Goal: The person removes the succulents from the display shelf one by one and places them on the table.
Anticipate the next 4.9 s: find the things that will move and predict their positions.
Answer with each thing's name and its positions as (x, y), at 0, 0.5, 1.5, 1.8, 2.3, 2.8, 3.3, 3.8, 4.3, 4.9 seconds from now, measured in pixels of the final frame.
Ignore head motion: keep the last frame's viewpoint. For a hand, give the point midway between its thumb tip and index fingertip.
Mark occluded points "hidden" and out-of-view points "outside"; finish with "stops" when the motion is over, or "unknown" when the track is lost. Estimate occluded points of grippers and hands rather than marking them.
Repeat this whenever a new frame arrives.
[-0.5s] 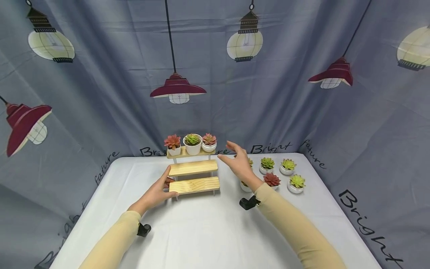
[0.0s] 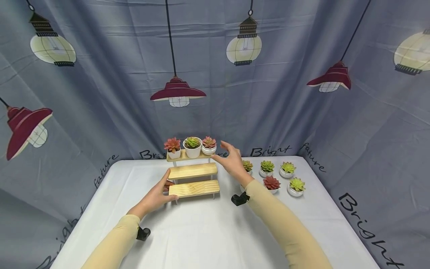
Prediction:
pink succulent in round white pot: (209, 146) (209, 146) (209, 145) (209, 145) (209, 144) (209, 144) (214, 142) (224, 144) (235, 152) (244, 167)
right hand: (220, 148) (217, 146) (214, 146) (214, 146) (213, 146) (214, 146) (219, 144) (230, 146) (241, 154) (250, 168)

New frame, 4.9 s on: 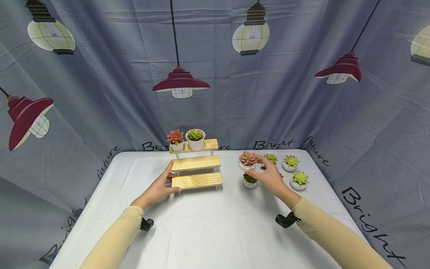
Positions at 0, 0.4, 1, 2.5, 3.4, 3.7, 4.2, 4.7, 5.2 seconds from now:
pink succulent in round white pot: (248, 161) (250, 169) (253, 186) (256, 202) stops
right hand: (254, 162) (257, 171) (260, 187) (261, 203) (262, 203) (268, 201) (271, 179) (252, 159) (231, 150)

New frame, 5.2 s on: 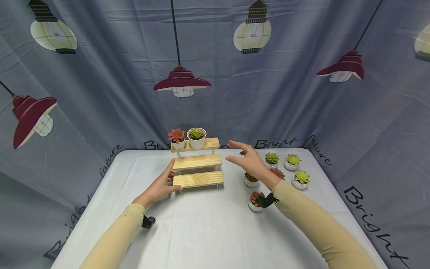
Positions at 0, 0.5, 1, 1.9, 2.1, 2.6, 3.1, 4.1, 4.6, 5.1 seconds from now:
green succulent in large round white pot: (197, 137) (197, 137) (197, 137) (196, 137) (196, 137) (197, 137) (196, 136) (201, 133) (212, 134) (226, 139)
right hand: (232, 149) (219, 144) (212, 141) (204, 140) (202, 141) (202, 141) (202, 141) (206, 137) (217, 138) (231, 143)

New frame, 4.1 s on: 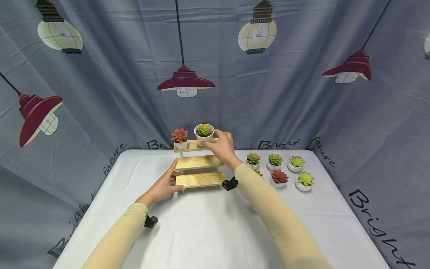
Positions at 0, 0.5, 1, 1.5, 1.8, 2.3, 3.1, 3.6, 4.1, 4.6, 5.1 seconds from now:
green succulent in large round white pot: (204, 134) (215, 135) (229, 140) (250, 151) (263, 158) (278, 169) (288, 189) (288, 198) (288, 202) stops
right hand: (209, 137) (221, 138) (234, 143) (256, 153) (268, 160) (284, 172) (295, 193) (294, 201) (295, 205) stops

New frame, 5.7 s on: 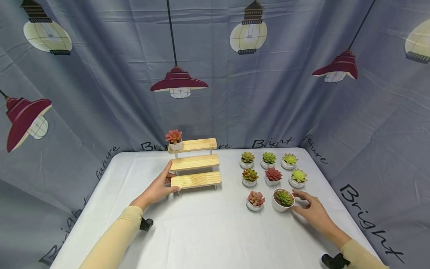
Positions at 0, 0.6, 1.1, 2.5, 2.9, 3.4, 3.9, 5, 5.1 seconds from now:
right hand: (296, 198) (298, 172) (261, 152) (195, 141) (187, 140) (183, 139) stops

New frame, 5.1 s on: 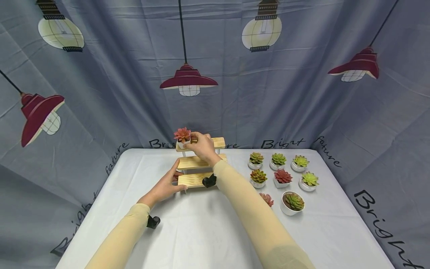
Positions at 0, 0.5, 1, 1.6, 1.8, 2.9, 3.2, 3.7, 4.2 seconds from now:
red succulent in square white pot: (183, 137) (184, 137) (185, 135) (190, 133) (192, 133) (220, 140) (231, 143) (244, 150) (259, 155)
right hand: (190, 139) (190, 138) (192, 137) (197, 135) (198, 135) (226, 143) (237, 145) (249, 152) (264, 157)

